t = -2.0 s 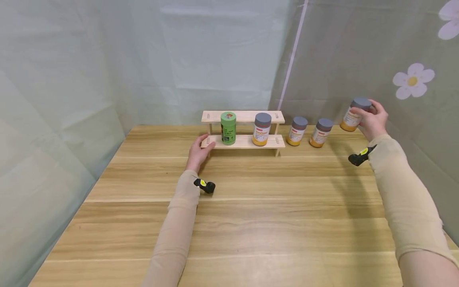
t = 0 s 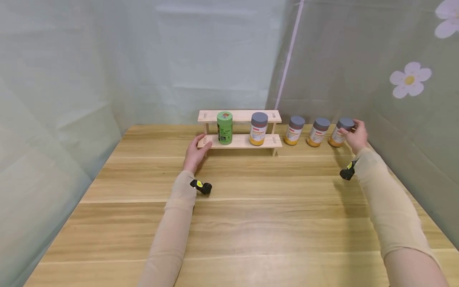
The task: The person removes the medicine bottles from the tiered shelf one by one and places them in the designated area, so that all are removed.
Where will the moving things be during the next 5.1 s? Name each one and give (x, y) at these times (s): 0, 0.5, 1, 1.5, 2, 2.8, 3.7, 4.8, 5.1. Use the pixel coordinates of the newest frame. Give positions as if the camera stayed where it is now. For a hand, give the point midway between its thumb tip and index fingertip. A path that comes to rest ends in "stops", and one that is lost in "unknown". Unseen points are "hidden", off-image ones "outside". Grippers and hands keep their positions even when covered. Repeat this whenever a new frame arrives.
right hand: (342, 123) (340, 124) (339, 125) (345, 118) (342, 110) (325, 110) (302, 115) (273, 125) (268, 130)

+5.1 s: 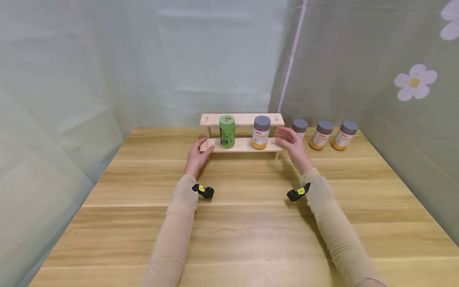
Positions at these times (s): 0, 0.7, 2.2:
right hand: (271, 133) (260, 130) (258, 127)

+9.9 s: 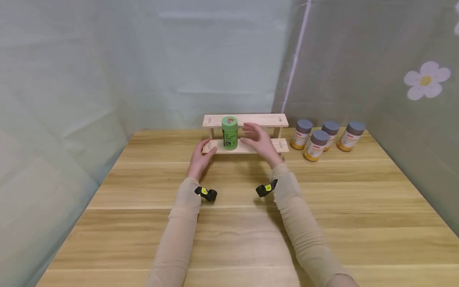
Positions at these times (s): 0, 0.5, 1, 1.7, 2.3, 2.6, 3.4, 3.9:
green medicine bottle: (230, 133) (230, 133) (228, 133) (227, 135) (231, 137) (236, 139) (253, 142) (272, 142)
right hand: (235, 131) (226, 128) (220, 126) (218, 126) (221, 128) (227, 131) (244, 134) (263, 134)

